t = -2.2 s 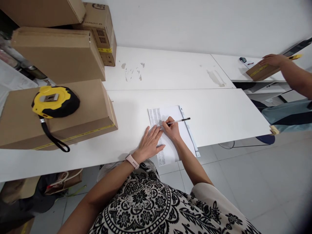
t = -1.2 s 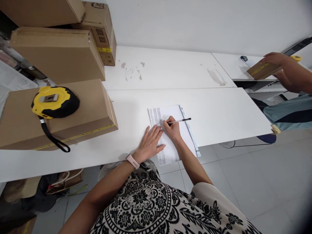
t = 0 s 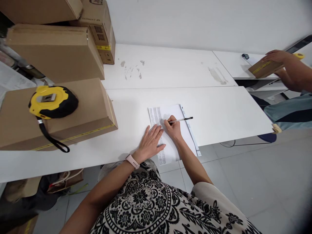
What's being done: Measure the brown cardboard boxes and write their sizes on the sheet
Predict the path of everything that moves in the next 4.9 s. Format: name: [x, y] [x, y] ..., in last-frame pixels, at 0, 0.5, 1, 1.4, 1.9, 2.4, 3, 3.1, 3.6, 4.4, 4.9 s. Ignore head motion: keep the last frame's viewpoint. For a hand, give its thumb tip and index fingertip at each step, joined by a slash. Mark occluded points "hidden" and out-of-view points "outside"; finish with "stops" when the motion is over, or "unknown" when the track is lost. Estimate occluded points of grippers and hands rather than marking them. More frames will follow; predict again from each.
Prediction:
yellow and black tape measure: [53, 102] [53, 102] [53, 102] [53, 102] [53, 102] [66, 105] [59, 98] [31, 107] [26, 133] [85, 125] [46, 109]
black and clear pen: [180, 120] [181, 120] [181, 120] [189, 127] [164, 146] [157, 148] [151, 145] stops
brown cardboard box with yellow tape: [59, 116] [59, 116] [59, 116] [59, 116] [59, 116] [59, 116] [59, 116] [59, 116] [89, 119] [121, 118] [121, 118]
right hand: [164, 120]/[169, 124] [165, 120]/[169, 124] [165, 121]/[169, 124] [169, 115]/[171, 118] [172, 118]/[168, 112] [169, 119]/[166, 113] [170, 118]/[168, 110] [170, 118]/[169, 110] [125, 123]/[126, 111] [149, 118]/[152, 118] [150, 104]/[152, 106]

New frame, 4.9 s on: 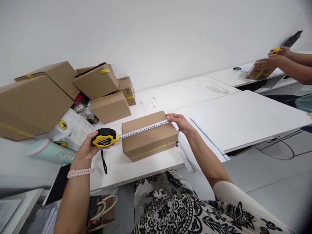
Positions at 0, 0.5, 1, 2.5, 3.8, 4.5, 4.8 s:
yellow and black tape measure: [105, 138] [109, 139] [109, 138] [102, 141] [174, 162] [173, 166] [157, 174]
left hand: [99, 132]/[105, 132] [102, 133]/[108, 134] [100, 132]/[108, 132] [94, 135]/[101, 135] [178, 166]/[171, 149] [177, 167]/[172, 153] [153, 176]/[152, 152]
right hand: [167, 119]/[169, 121] [165, 120]/[166, 119] [163, 121]/[165, 118] [164, 120]/[163, 121] [151, 114]/[149, 115] [148, 115]/[151, 117] [167, 101]/[163, 105]

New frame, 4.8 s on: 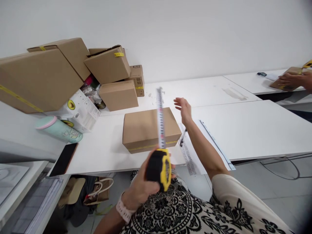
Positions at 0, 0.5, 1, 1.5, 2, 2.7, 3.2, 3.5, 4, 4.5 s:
yellow and black tape measure: [159, 169] [117, 155] [111, 158] [157, 174] [171, 187] [162, 185] [97, 152] [98, 145] [119, 115] [132, 115]
black and clear pen: [183, 138] [183, 138] [183, 138] [183, 138] [183, 138] [183, 138] [183, 138] [183, 138] [183, 138] [208, 115]
brown cardboard box with yellow tape: [150, 130] [150, 127] [150, 131] [146, 131] [146, 131] [146, 131] [146, 131] [144, 130] [139, 122] [139, 122]
left hand: [159, 173]/[159, 148] [114, 162]/[114, 144] [102, 172]/[106, 140] [151, 171]/[163, 159] [172, 198]/[170, 160] [171, 212]/[151, 147] [103, 155]/[100, 141] [96, 145]/[102, 134] [135, 122]/[109, 102] [142, 117]/[134, 104]
right hand: [181, 97]/[175, 100] [175, 140]/[173, 132] [173, 122]/[174, 113] [168, 106]/[164, 103] [158, 108]/[159, 110] [171, 112]/[161, 119] [176, 149]/[177, 138] [167, 135]/[172, 124] [182, 121]/[186, 123] [197, 124]/[192, 122]

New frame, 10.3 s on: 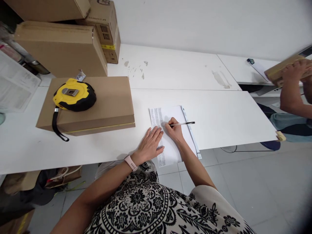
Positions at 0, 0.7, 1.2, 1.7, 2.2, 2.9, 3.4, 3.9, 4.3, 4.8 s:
yellow and black tape measure: [75, 95] [75, 95] [75, 95] [75, 95] [74, 94] [19, 102] [23, 98] [27, 99] [20, 98] outside
black and clear pen: [182, 124] [183, 124] [184, 126] [163, 183] stops
left hand: [164, 146]/[163, 132] [164, 147]/[163, 132] [164, 147]/[163, 132] [128, 131]/[129, 120] [89, 104]/[60, 86] outside/[8, 90] outside/[15, 88] outside/[18, 91] outside/[8, 89] outside
right hand: [166, 124]/[171, 127] [166, 124]/[171, 126] [167, 122]/[172, 126] [169, 121]/[165, 112] [159, 117]/[158, 110] [129, 88]/[140, 98] [125, 92]/[132, 99] [123, 91]/[127, 95] [118, 96]/[120, 95] [119, 97]/[118, 98]

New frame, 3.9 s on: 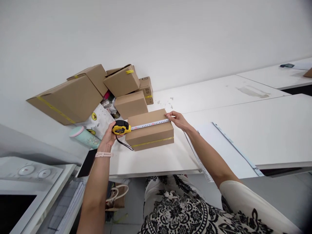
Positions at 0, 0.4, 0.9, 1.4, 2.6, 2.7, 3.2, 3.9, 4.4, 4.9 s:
yellow and black tape measure: [121, 127] [120, 127] [108, 131] [109, 133] [168, 164] [167, 162] [167, 162] [165, 164] [123, 167] [114, 153]
left hand: [116, 123]/[120, 124] [114, 122]/[118, 123] [103, 125]/[106, 128] [103, 127]/[106, 129] [169, 163]/[171, 156] [168, 163]/[170, 156] [168, 162]/[172, 156] [166, 163]/[169, 156] [128, 173]/[118, 154] [113, 161]/[114, 142]
right hand: [166, 116]/[167, 118] [164, 119]/[163, 119] [163, 120]/[162, 121] [161, 120]/[161, 121] [154, 111]/[154, 114] [154, 111]/[155, 114] [154, 111]/[156, 114] [153, 111]/[156, 114] [178, 119]/[173, 121] [170, 135]/[174, 121]

